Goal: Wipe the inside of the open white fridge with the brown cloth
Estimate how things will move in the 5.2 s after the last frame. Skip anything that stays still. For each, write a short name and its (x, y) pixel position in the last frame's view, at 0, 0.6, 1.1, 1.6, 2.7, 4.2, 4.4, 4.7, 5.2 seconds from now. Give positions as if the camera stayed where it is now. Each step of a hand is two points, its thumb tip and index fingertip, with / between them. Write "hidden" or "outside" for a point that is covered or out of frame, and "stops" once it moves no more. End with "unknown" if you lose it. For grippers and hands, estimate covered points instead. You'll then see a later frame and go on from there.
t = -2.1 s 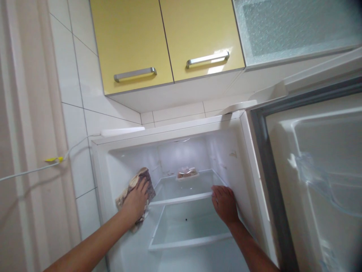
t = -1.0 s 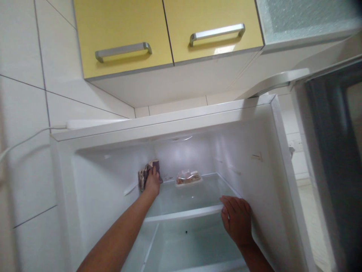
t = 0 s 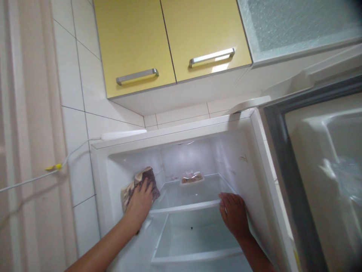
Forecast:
brown patterned cloth: (140, 192) (159, 176) (151, 185) (127, 175) (153, 161) (156, 169) (156, 172) (161, 172) (170, 156)
left hand: (149, 198)/(154, 193) (164, 181)/(167, 179) (157, 194)/(161, 189) (135, 181)/(141, 176) (159, 164)/(159, 166) (163, 176)/(164, 173) (163, 174)/(165, 175) (162, 172)/(165, 167) (178, 155)/(174, 151)

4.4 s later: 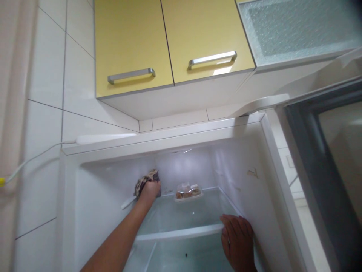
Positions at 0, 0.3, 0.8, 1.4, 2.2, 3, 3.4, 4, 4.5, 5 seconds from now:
brown patterned cloth: (147, 184) (153, 185) (165, 165) (194, 164) (191, 165) (210, 163) (237, 180) (241, 185) (224, 167) (218, 164)
left hand: (155, 187)/(157, 188) (154, 185)/(158, 179) (173, 165)/(170, 159) (195, 168)/(197, 160) (195, 171)/(194, 159) (210, 161)/(212, 161) (246, 190)/(231, 162) (242, 192)/(238, 176) (158, 246)/(157, 229) (157, 245)/(158, 231)
right hand: (226, 228)/(220, 220) (226, 228)/(219, 221) (227, 228)/(220, 219) (227, 230)/(220, 220) (226, 229)/(220, 220) (226, 228)/(220, 220) (227, 229)/(222, 220) (227, 189)/(218, 175) (216, 173)/(213, 168) (212, 172)/(210, 166)

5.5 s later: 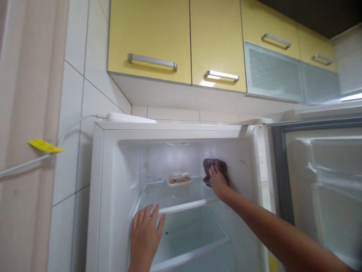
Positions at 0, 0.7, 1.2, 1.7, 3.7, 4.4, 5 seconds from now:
brown patterned cloth: (215, 172) (220, 156) (215, 168) (241, 170) (207, 160) (204, 145) (182, 147)
right hand: (209, 178)/(207, 174) (215, 160)/(213, 156) (211, 175)/(210, 173) (236, 180)/(230, 176) (212, 156)/(199, 152) (214, 136)/(203, 129) unknown

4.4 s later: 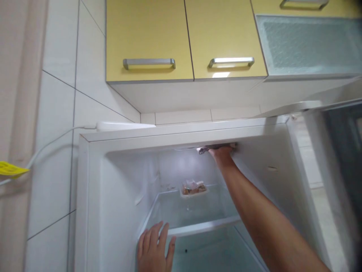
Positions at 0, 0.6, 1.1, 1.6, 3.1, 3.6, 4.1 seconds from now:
brown patterned cloth: (217, 148) (190, 152) (155, 158) (231, 150) hidden hidden (139, 157)

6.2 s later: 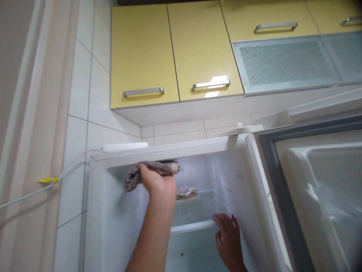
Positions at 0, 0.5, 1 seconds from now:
brown patterned cloth: (152, 170) (212, 160) (185, 160)
left hand: (141, 162)/(148, 151) (202, 153)/(208, 144) (178, 155)/(183, 151)

